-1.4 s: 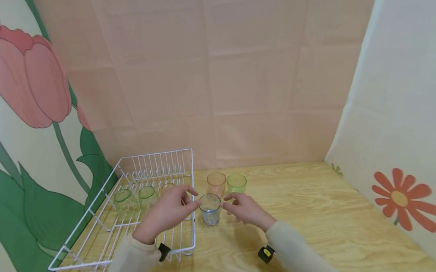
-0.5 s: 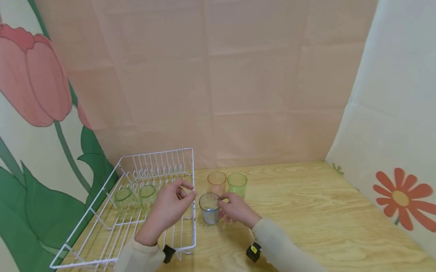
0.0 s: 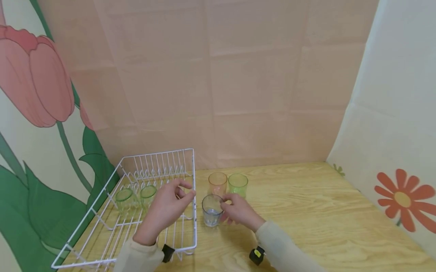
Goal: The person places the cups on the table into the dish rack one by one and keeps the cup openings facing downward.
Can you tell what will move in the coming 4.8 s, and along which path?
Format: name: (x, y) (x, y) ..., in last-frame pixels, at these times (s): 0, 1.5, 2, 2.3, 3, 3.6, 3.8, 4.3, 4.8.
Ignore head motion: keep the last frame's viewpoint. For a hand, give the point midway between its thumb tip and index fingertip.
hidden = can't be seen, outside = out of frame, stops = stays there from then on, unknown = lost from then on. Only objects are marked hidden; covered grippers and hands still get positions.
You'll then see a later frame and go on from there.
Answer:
clear blue cup: (213, 210) (218, 212) (219, 211) (220, 210) (222, 217) (221, 214) (220, 212) stops
left hand: (206, 190) (221, 203) (223, 205) (226, 206) (228, 214) (224, 206) (224, 206) (225, 210) (225, 202)
right hand: (232, 204) (239, 204) (238, 202) (239, 197) (239, 201) (238, 201) (238, 200) (236, 201) (236, 203)

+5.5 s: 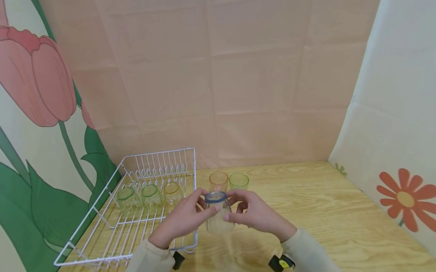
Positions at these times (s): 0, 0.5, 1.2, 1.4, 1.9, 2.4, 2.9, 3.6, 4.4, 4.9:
clear blue cup: (218, 211) (214, 213) (172, 201) (156, 203) (133, 215) (127, 220) stops
left hand: (227, 202) (224, 206) (179, 197) (164, 199) (136, 211) (132, 217) (130, 218) (135, 209) (197, 212) (204, 214)
right hand: (234, 206) (230, 209) (237, 208) (238, 208) (239, 207) (242, 207) (243, 208) (250, 200) (255, 183) (257, 179)

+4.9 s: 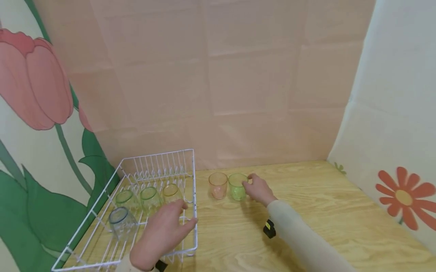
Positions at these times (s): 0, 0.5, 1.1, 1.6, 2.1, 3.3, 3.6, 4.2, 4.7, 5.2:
clear green cup: (238, 187) (236, 190) (235, 193) (228, 199) (222, 203) (225, 210) stops
left hand: (204, 215) (206, 214) (207, 198) (213, 196) (219, 196) (228, 204) (229, 207) (228, 200) (229, 205) (229, 208)
right hand: (257, 180) (256, 184) (254, 187) (248, 192) (243, 196) (244, 192) (243, 194) (240, 198) stops

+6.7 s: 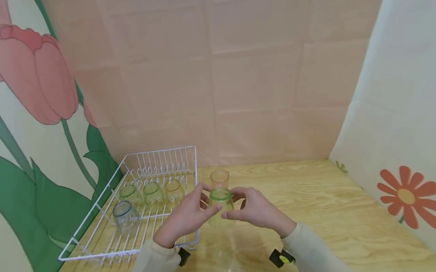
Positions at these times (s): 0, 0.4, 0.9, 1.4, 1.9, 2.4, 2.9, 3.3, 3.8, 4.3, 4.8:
clear green cup: (221, 207) (219, 207) (203, 205) (171, 199) (152, 212) (153, 215) (152, 214) stops
left hand: (229, 198) (230, 201) (212, 197) (179, 193) (160, 208) (160, 210) (159, 208) (159, 207) (160, 207) (189, 216) (204, 224)
right hand: (234, 206) (231, 208) (231, 206) (234, 203) (235, 205) (236, 206) (238, 206) (240, 202) (242, 188) (238, 175) (237, 177)

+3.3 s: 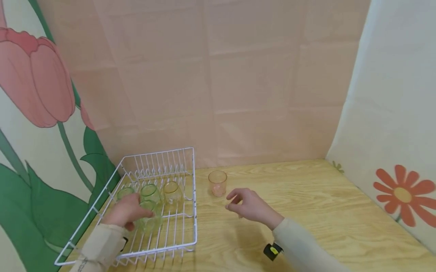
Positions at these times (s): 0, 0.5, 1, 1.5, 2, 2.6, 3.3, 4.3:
clear pinkish-orange cup: (217, 183) (217, 183) (217, 183) (217, 183) (218, 187) (220, 190) (217, 197) (221, 206)
left hand: (157, 209) (159, 209) (187, 217) (202, 225) (208, 214) (214, 197) (222, 192) (226, 202)
right hand: (238, 203) (240, 189) (236, 175) (235, 178) (236, 182) (238, 187) (236, 194) (240, 193)

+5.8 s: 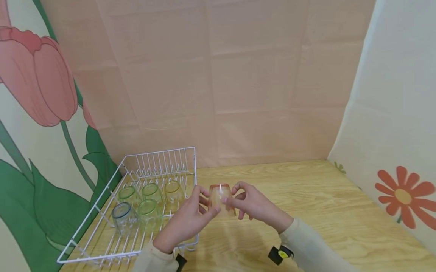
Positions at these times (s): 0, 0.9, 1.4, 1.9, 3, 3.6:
clear pinkish-orange cup: (221, 200) (218, 208) (214, 211) (189, 198) (173, 211) hidden
left hand: (226, 202) (228, 201) (227, 205) (201, 192) (183, 210) unknown
right hand: (239, 197) (231, 208) (229, 212) (237, 204) (241, 204) unknown

